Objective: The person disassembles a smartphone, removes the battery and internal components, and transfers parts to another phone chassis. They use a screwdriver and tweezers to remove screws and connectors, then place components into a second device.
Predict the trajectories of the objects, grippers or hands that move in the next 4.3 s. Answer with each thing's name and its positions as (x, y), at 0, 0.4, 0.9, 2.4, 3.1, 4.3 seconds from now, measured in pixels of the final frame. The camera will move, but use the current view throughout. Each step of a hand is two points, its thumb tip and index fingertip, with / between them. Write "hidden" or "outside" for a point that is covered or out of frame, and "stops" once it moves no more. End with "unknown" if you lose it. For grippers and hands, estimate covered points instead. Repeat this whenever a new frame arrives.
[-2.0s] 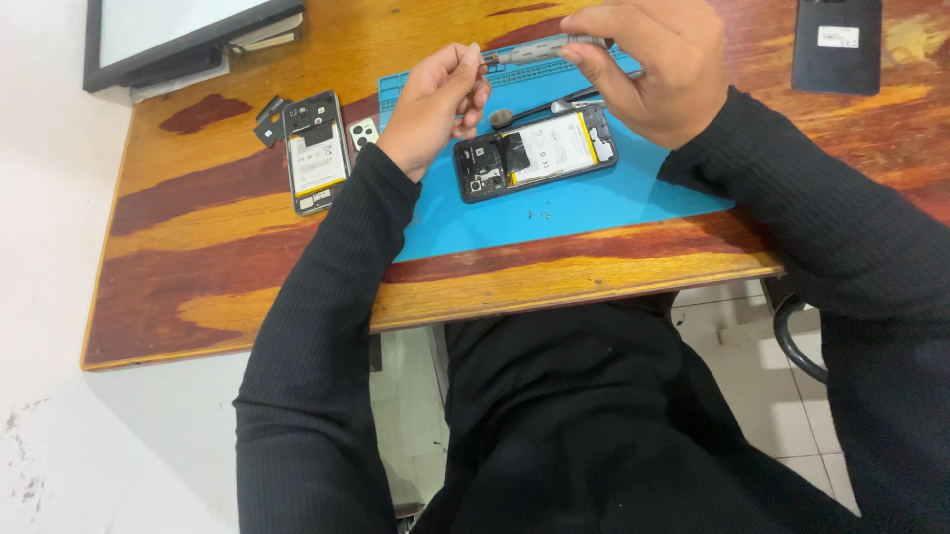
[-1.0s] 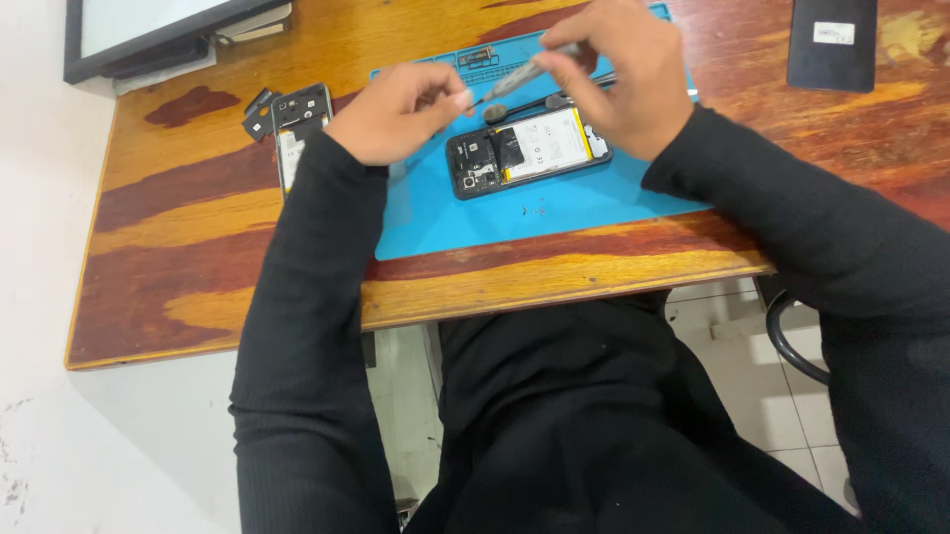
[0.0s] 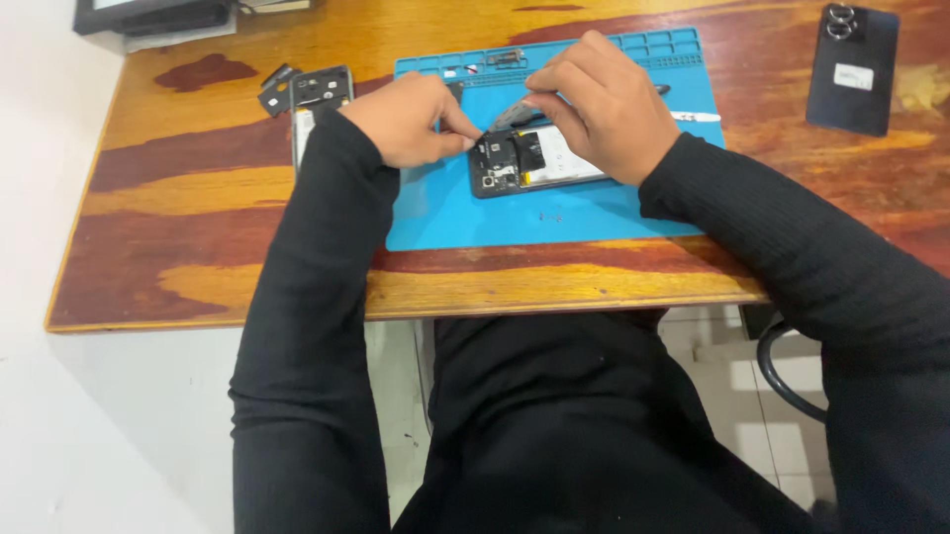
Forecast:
silver precision screwdriver: (515, 116) (474, 93) (478, 87) (571, 49) outside (582, 13)
left hand: (462, 146)/(473, 138) (462, 142)/(473, 134) (465, 139)/(474, 133) (490, 194)/(495, 122) (541, 215)/(553, 206) (479, 24)/(483, 57)
right hand: (530, 101)/(537, 85) (465, 78)/(466, 50) (467, 71)/(467, 48) (598, 3)/(593, 5) outside outside

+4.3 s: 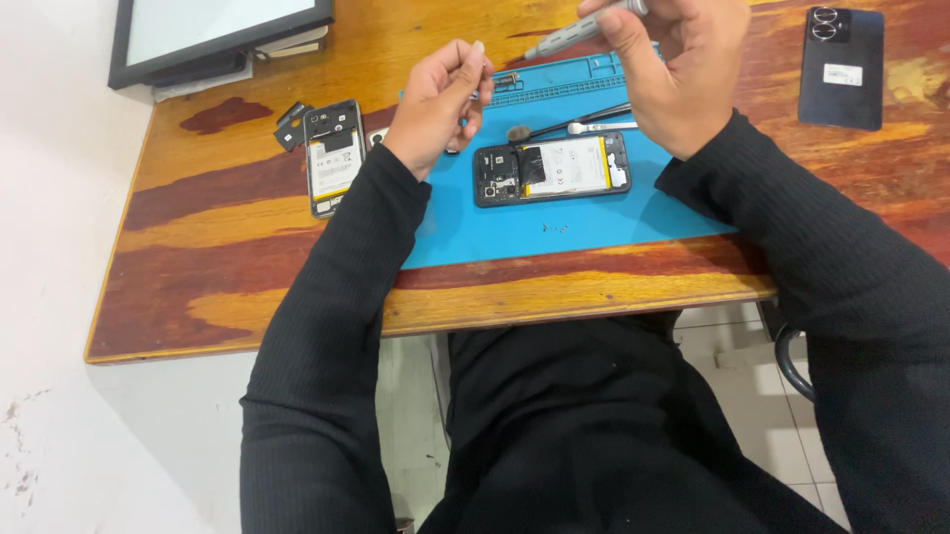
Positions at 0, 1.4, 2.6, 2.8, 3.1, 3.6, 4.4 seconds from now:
silver precision screwdriver: (573, 34) (572, 50) (506, 158) (502, 158) (492, 164) stops
left hand: (477, 51)/(482, 81) (505, 85)/(505, 105) (472, 209)/(477, 200) (471, 202)/(473, 198) (449, 152)/(445, 166) (456, 146)/(438, 159) (451, 146)/(432, 153)
right hand: (609, 18)/(601, 15) (595, 27)/(595, 18) (503, 150)/(507, 123) (503, 150)/(498, 119) (493, 154)/(480, 132) (486, 158)/(482, 142) (485, 177)/(483, 157)

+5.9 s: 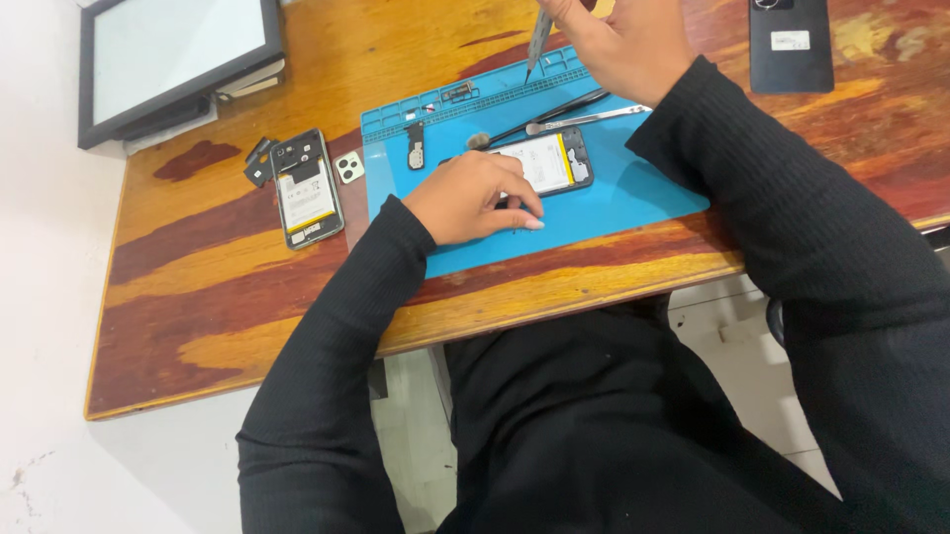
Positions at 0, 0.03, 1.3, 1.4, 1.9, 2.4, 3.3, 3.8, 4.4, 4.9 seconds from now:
left hand: (537, 231)/(536, 217) (537, 230)/(535, 217) (534, 228)/(528, 216) (534, 227)/(523, 216) (526, 209)/(525, 206) (525, 224)/(516, 218) (518, 223)/(521, 214) (516, 230)/(519, 222) (494, 168)/(489, 176) (476, 155)/(475, 148)
right hand: outside/(554, 6) (552, 1)/(553, 8) (546, 5)/(554, 7) (546, 8)/(552, 6) (553, 15)/(548, 22) (542, 15)/(543, 16) (542, 22)/(548, 23) (544, 22)/(549, 25) (550, 23)/(555, 21) (550, 25)/(550, 27)

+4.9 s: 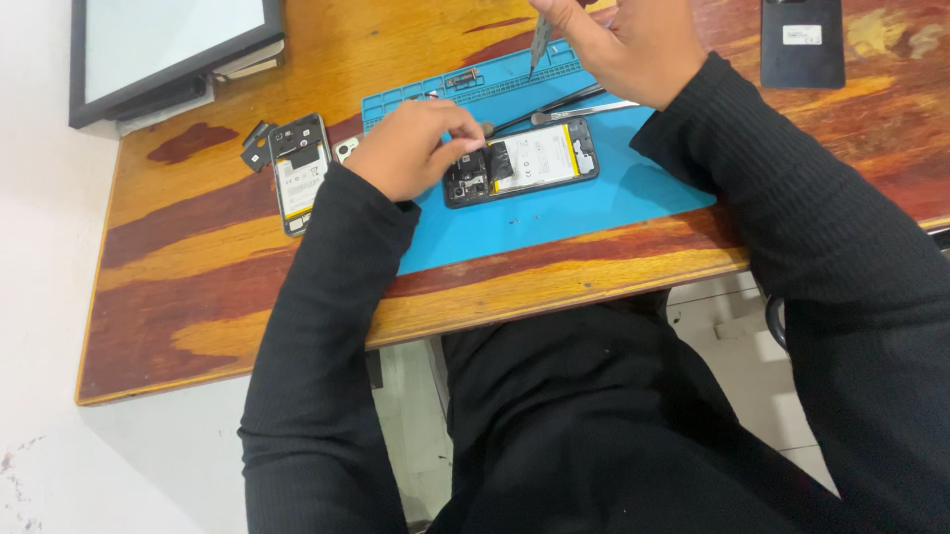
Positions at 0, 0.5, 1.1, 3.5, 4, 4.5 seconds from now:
silver precision screwdriver: (542, 31) (539, 33) (516, 26) hidden (509, 33) hidden
left hand: (478, 145)/(477, 137) (486, 174)/(482, 160) (447, 70)/(453, 94) (445, 65)/(456, 94) (445, 65)/(456, 94) (477, 90)/(481, 105)

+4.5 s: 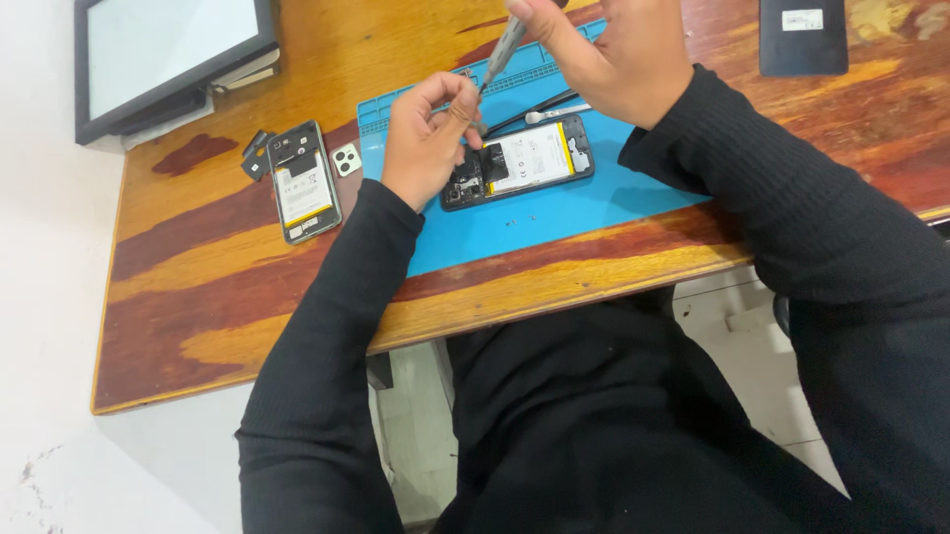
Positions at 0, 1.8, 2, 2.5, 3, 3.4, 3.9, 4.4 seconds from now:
silver precision screwdriver: hidden (570, 80) (571, 77) (558, 78) (556, 81) (554, 79) (556, 78) (534, 49)
left hand: (473, 90)/(478, 105) (561, 95)/(568, 105) (540, 73)/(548, 71) (517, 232)/(522, 219) (498, 219)/(505, 207) (517, 221)/(516, 212) (517, 187)/(515, 180) (490, 107)/(486, 114)

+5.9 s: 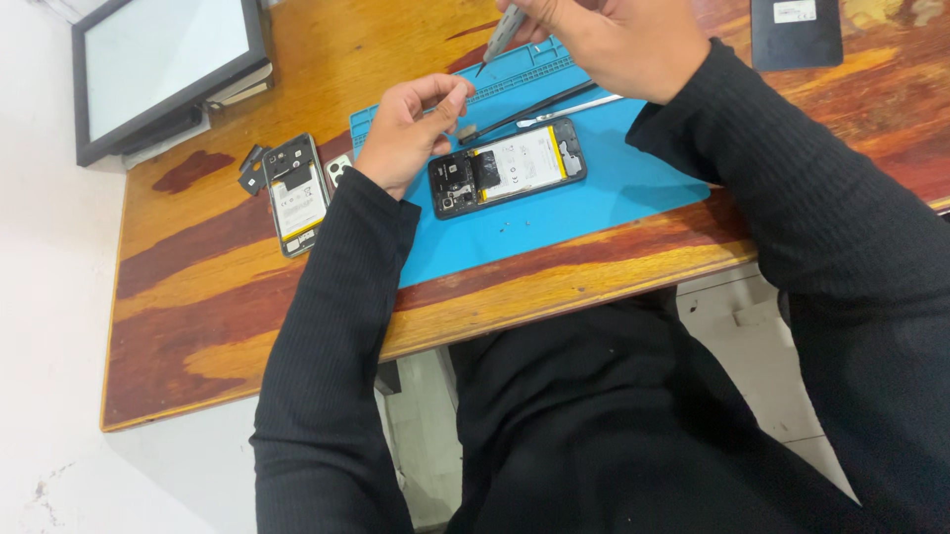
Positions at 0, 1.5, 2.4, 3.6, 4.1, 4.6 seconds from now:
silver precision screwdriver: (506, 28) (509, 31) (508, 37) hidden (487, 37) (489, 42)
left hand: (462, 94)/(473, 98) (483, 125)/(479, 129) (496, 154)/(501, 139) (434, 63)/(448, 84) (436, 63)/(455, 81) (445, 68)/(462, 87)
right hand: (534, 12)/(518, 19) (529, 20)/(522, 21) (523, 31)/(522, 35) unknown

